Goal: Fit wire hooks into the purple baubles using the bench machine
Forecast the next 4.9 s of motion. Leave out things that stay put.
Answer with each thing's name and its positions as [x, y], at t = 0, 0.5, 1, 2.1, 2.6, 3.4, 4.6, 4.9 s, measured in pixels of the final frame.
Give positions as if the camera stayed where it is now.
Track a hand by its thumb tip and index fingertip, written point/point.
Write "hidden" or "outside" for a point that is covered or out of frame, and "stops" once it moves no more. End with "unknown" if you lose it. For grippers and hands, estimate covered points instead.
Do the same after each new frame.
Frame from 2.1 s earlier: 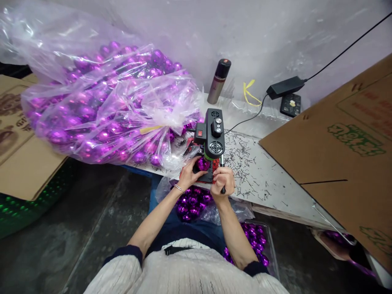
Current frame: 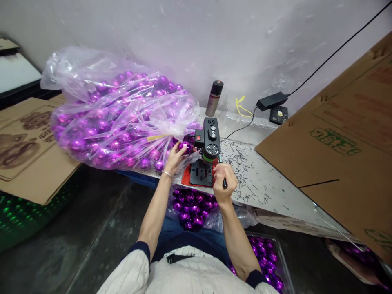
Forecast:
black press lever handle: [225, 182] [225, 182] [225, 183] [220, 185] [229, 173] [223, 182] stops
shiny purple bauble: [184, 148] [196, 169] [204, 168] [203, 168] [203, 167] hidden hidden hidden
left hand: [185, 146]/[183, 141] [202, 174]/[195, 161] [208, 174]/[202, 162] [207, 174]/[202, 162] [207, 174]/[201, 161] [188, 138]/[182, 143] [205, 174]/[200, 162] [207, 175]/[201, 162]
right hand: [221, 169]/[214, 177] [220, 169]/[213, 176] [220, 170]/[213, 176] [217, 177]/[211, 181] [224, 161]/[217, 171] [219, 170]/[213, 179] stops

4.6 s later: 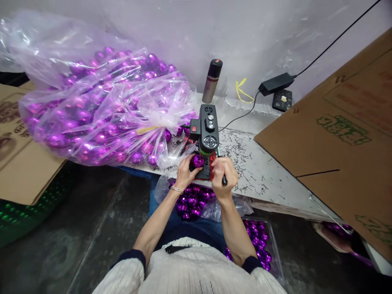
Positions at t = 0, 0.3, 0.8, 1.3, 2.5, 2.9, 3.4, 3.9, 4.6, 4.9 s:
black press lever handle: [224, 179] [225, 179] [219, 183] [219, 183] [222, 180] [223, 179] [224, 179] [227, 177] [230, 172] [231, 172]
shiny purple bauble: hidden hidden hidden hidden hidden [179, 140] [182, 163] [193, 167] [186, 158] [192, 158]
left hand: [202, 167]/[196, 154] [205, 168]/[198, 155] [204, 169]/[198, 155] [204, 168]/[198, 155] [184, 123]/[182, 128] [185, 144]/[177, 135] [175, 160]/[176, 155] [197, 173]/[191, 160] [185, 158]/[181, 152] [195, 161]/[190, 153]
right hand: [219, 165]/[212, 171] [219, 166]/[212, 173] [215, 173]/[209, 177] [216, 174]/[209, 177] [217, 166]/[211, 175] [218, 165]/[211, 173] [218, 165]/[212, 173] [220, 162]/[214, 171] [223, 155]/[216, 167] [222, 155]/[217, 168]

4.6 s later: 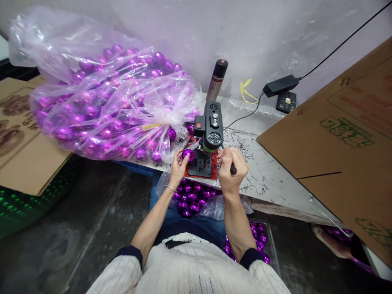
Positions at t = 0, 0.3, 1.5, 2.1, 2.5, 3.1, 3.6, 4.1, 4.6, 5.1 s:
black press lever handle: [233, 168] [233, 169] [220, 180] [225, 176] stops
shiny purple bauble: [188, 155] [194, 156] [202, 160] [202, 159] [200, 184] hidden hidden hidden hidden hidden
shiny purple bauble: hidden hidden hidden hidden hidden hidden [179, 156] [182, 159] [190, 159] [200, 160]
left hand: [187, 156]/[184, 149] [197, 158]/[192, 151] [205, 167]/[200, 153] [205, 166]/[200, 152] [201, 193]/[200, 176] [174, 138]/[176, 132] [173, 155]/[182, 152] [175, 153]/[183, 155] [186, 157]/[185, 150] [203, 165]/[197, 154]
right hand: [226, 152]/[219, 164] [225, 151]/[219, 164] [216, 170]/[211, 173] [222, 164]/[215, 171] stops

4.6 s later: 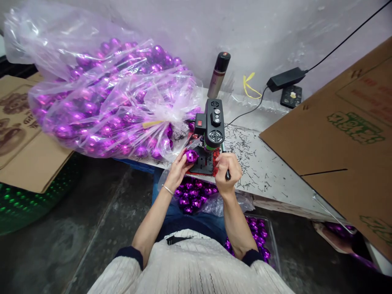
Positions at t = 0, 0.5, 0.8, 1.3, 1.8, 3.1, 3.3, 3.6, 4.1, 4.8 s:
shiny purple bauble: [191, 156] [201, 157] [204, 157] [204, 156] [204, 157] hidden hidden hidden hidden hidden
shiny purple bauble: hidden hidden hidden hidden hidden hidden [190, 127] [182, 139] [198, 155] [204, 157]
left hand: [187, 154]/[186, 148] [204, 163]/[199, 152] [208, 162]/[201, 149] [207, 162]/[201, 150] [207, 162]/[201, 150] [201, 128]/[198, 128] [198, 127]/[193, 126] [182, 137]/[182, 131] [203, 161]/[197, 149] [207, 163]/[201, 149]
right hand: [223, 160]/[216, 167] [223, 161]/[215, 168] [223, 160]/[215, 167] [219, 166]/[212, 170] [219, 168]/[213, 171] [223, 160]/[216, 170] [222, 160]/[215, 169] [223, 160]/[215, 169] [224, 157]/[217, 164] [219, 166]/[213, 170]

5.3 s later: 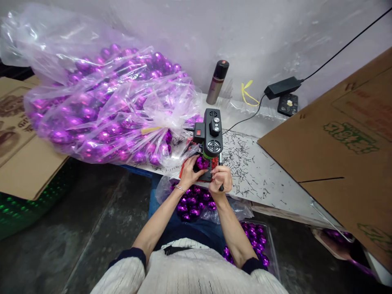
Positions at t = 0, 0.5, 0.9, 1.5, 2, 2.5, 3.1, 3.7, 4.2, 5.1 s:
black press lever handle: [221, 186] [229, 182] [229, 181] [226, 183] [227, 183] [228, 182] [227, 182] [229, 183] [222, 185] [221, 186]
shiny purple bauble: [203, 163] [202, 162] [190, 210] hidden hidden hidden hidden hidden hidden hidden
shiny purple bauble: hidden hidden hidden hidden [178, 149] [193, 160] [202, 161] stops
left hand: [206, 169]/[200, 155] [207, 169]/[200, 154] [197, 214]/[195, 195] [173, 137]/[169, 132] [177, 145]/[177, 141] [197, 160]/[189, 155] [207, 168]/[200, 154] stops
right hand: [218, 176]/[212, 178] [225, 168]/[216, 175] [224, 167]/[215, 174] [222, 169]/[215, 177] [222, 168]/[215, 176] [222, 167]/[215, 174] [222, 168]/[215, 174] [222, 168]/[215, 174] [218, 172]/[213, 178] [218, 176]/[211, 179]

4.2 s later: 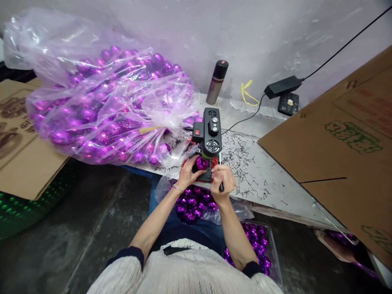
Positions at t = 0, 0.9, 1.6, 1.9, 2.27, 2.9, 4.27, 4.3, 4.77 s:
black press lever handle: [221, 185] [220, 186] [229, 179] [225, 182] [225, 183] [230, 180] [221, 186] stops
shiny purple bauble: [203, 163] [202, 164] [202, 189] hidden hidden hidden hidden hidden hidden
shiny purple bauble: hidden hidden hidden hidden hidden [184, 154] [202, 163] stops
left hand: [205, 170]/[200, 156] [205, 171]/[200, 156] [203, 197]/[204, 182] [187, 176]/[193, 169] [167, 149]/[165, 143] [185, 154]/[183, 149] [206, 171]/[201, 155] stops
right hand: [217, 172]/[211, 178] [217, 176]/[210, 179] [225, 163]/[217, 175] [222, 168]/[214, 177] [221, 168]/[213, 178] [224, 163]/[216, 174] [217, 175]/[211, 179] stops

